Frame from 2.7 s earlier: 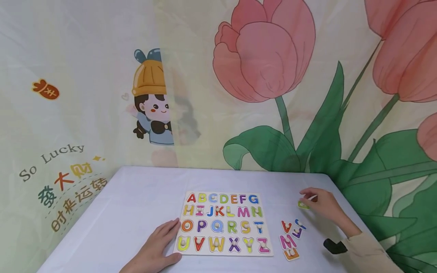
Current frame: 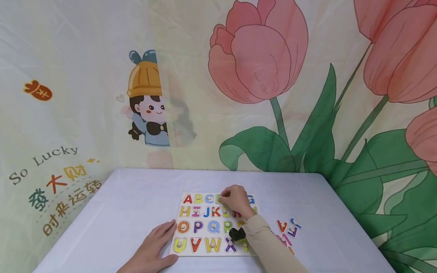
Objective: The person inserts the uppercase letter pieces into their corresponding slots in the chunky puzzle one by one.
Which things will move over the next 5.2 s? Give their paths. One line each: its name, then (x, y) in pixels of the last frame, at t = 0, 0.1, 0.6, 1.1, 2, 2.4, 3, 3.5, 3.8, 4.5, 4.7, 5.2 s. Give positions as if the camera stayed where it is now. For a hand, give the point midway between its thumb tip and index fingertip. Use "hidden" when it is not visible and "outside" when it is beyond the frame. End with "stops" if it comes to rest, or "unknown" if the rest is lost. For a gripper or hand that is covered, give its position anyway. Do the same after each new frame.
red letter A piece: (282, 226) (282, 226) (282, 226) (282, 226) (282, 226) (278, 225) (234, 210) (201, 201) (193, 200) (187, 199) stops
right hand: (218, 199) (218, 198) (217, 199) (241, 204) (279, 228) (276, 226) (232, 212) (197, 201) (190, 199) (184, 200) stops

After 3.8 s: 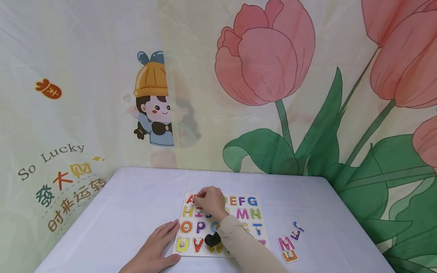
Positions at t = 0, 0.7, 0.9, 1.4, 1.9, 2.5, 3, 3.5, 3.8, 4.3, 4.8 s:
blue letter J piece: (298, 227) (298, 227) (298, 227) (298, 227) (298, 227) (298, 227) (296, 224) (280, 218) (254, 214) (215, 211) (210, 212)
right hand: (193, 200) (187, 200) (188, 200) (188, 201) (218, 200) (293, 222) (297, 227) (279, 221) (253, 216) (215, 212) (206, 214)

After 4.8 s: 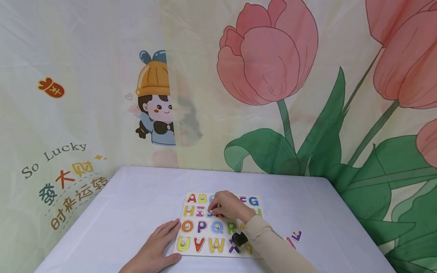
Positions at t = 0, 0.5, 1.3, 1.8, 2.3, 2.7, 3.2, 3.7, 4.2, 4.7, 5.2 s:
purple letter F piece: (296, 236) (296, 236) (296, 236) (297, 236) (294, 234) (272, 217) (250, 200) (243, 201) stops
right hand: (208, 214) (208, 212) (292, 232) (294, 237) (292, 235) (270, 218) (246, 199) (241, 200) (241, 201) (263, 211) (283, 244)

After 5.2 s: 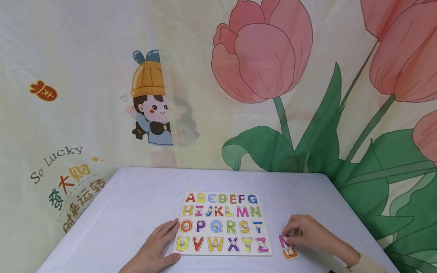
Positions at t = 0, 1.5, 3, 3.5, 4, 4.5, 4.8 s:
pink letter M piece: (285, 241) (243, 211) stops
orange letter E piece: (290, 253) (290, 253) (290, 253) (290, 254) (290, 254) (259, 223) (244, 206)
right hand: (282, 242) (243, 212) (265, 232) (287, 256) (287, 257) (258, 226) (242, 209)

